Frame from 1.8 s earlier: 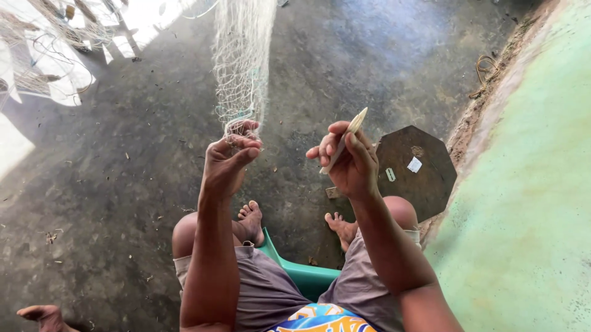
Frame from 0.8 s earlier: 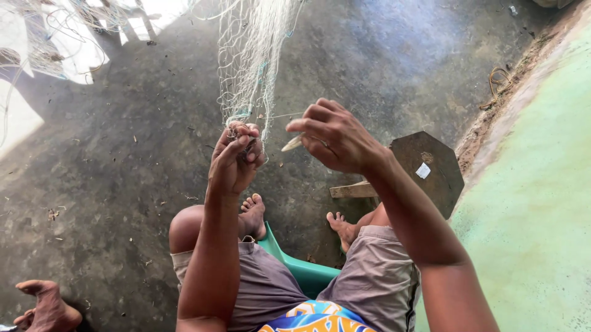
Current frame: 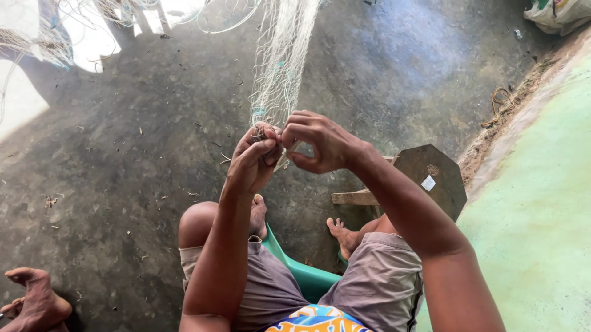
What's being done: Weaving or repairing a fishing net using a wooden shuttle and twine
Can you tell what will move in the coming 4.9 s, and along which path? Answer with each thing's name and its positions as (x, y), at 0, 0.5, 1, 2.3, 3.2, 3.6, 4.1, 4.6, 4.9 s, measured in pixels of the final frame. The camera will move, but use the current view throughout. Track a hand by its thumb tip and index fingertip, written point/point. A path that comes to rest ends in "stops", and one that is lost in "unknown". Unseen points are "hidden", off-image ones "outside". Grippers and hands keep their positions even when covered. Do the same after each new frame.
wooden netting shuttle: (287, 155) (291, 164) (385, 109) (384, 106) (367, 159) (384, 142) (373, 105) (255, 102) (164, 99)
white fishing net: (281, 65) (283, 55) (273, 63) (264, 68) (266, 75) (269, 74) (271, 74) (281, 30) (282, 62)
left hand: (272, 141)/(270, 135) (274, 139)/(271, 133) (274, 138)/(266, 132) (260, 136)/(250, 136) (268, 137)/(253, 138) (276, 142)/(261, 141) (277, 143)/(257, 144) (280, 142)/(263, 146) (281, 145)/(278, 139)
right hand: (285, 156)/(288, 149) (294, 167)/(286, 159) (411, 78)/(391, 75) (411, 67)/(376, 79) (377, 128)/(356, 139) (401, 111)/(373, 120) (387, 73)/(354, 87) (210, 54)/(208, 82) (164, 111)/(176, 131)

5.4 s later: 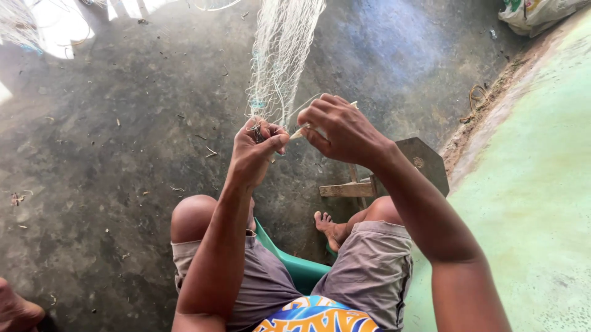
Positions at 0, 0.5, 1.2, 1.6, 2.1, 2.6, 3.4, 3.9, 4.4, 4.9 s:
wooden netting shuttle: (314, 124) (304, 131) (290, 143) (320, 160) (346, 207) (373, 241) (323, 252) (336, 258) (406, 174) (383, 79)
white fishing net: (281, 61) (288, 60) (300, 62) (304, 67) (305, 72) (308, 79) (308, 89) (306, 83) (292, 63) (290, 53)
left hand: (287, 138)/(267, 137) (290, 141)/(271, 137) (301, 145)/(284, 139) (312, 143)/(293, 139) (311, 147)/(289, 142) (311, 152)/(291, 146) (309, 181)/(289, 172) (305, 171)/(287, 166) (290, 153)/(279, 145) (294, 142)/(278, 139)
right hand: (300, 133)/(303, 127) (297, 132)/(298, 129) (284, 147)/(288, 133) (317, 170)/(314, 160) (345, 221)/(342, 210) (368, 245)/(357, 228) (324, 242)/(310, 239) (334, 246)/(320, 246) (417, 163)/(396, 155) (394, 54)/(373, 54)

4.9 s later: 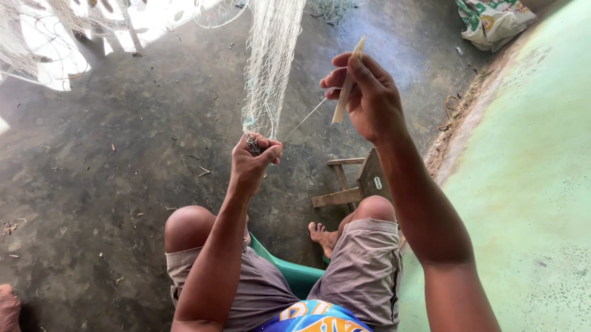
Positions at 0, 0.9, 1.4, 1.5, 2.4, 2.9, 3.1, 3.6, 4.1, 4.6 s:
wooden netting shuttle: (348, 81) (302, 118) (291, 138) (292, 138) (302, 141) (317, 153) (322, 158) (325, 154) (330, 160) (345, 205)
white fishing net: (271, 68) (258, 61) (259, 68) (260, 68) (263, 72) (269, 60) (264, 76) (264, 88) (257, 90) (256, 88)
left hand: (280, 146)/(265, 144) (272, 136)/(257, 138) (277, 134)/(260, 138) (278, 134)/(260, 138) (271, 139)/(260, 141) (267, 148)/(258, 146) (272, 156)/(257, 150) (270, 155)/(258, 152) (260, 152)/(252, 148) (259, 154)/(251, 149)
right hand: (354, 60)/(338, 62) (285, 121)/(282, 127) (285, 125)/(278, 127) (286, 127)/(279, 129) (293, 132)/(288, 133) (297, 157)/(297, 155) (301, 160)/(300, 158) (304, 156)/(303, 156) (317, 154)/(315, 149) (336, 207)/(320, 196)

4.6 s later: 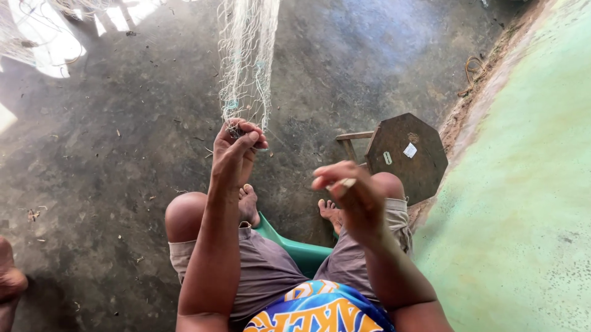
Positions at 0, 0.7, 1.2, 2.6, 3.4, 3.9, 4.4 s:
wooden netting shuttle: (344, 187) (257, 203) (283, 114) (300, 154) (279, 112) (274, 116) (270, 115)
white fishing net: (248, 61) (243, 54) (244, 56) (253, 54) (250, 55) (254, 53) (254, 51)
left hand: (256, 133)/(247, 128) (251, 128)/(239, 122) (249, 125)/(241, 121) (258, 117)/(252, 114) stops
right hand: (333, 191)/(318, 178) (250, 205)/(239, 193) (284, 110)/(279, 110) (286, 168)/(288, 151) (276, 118)/(276, 103) (269, 121)/(263, 107) (262, 133)/(272, 89)

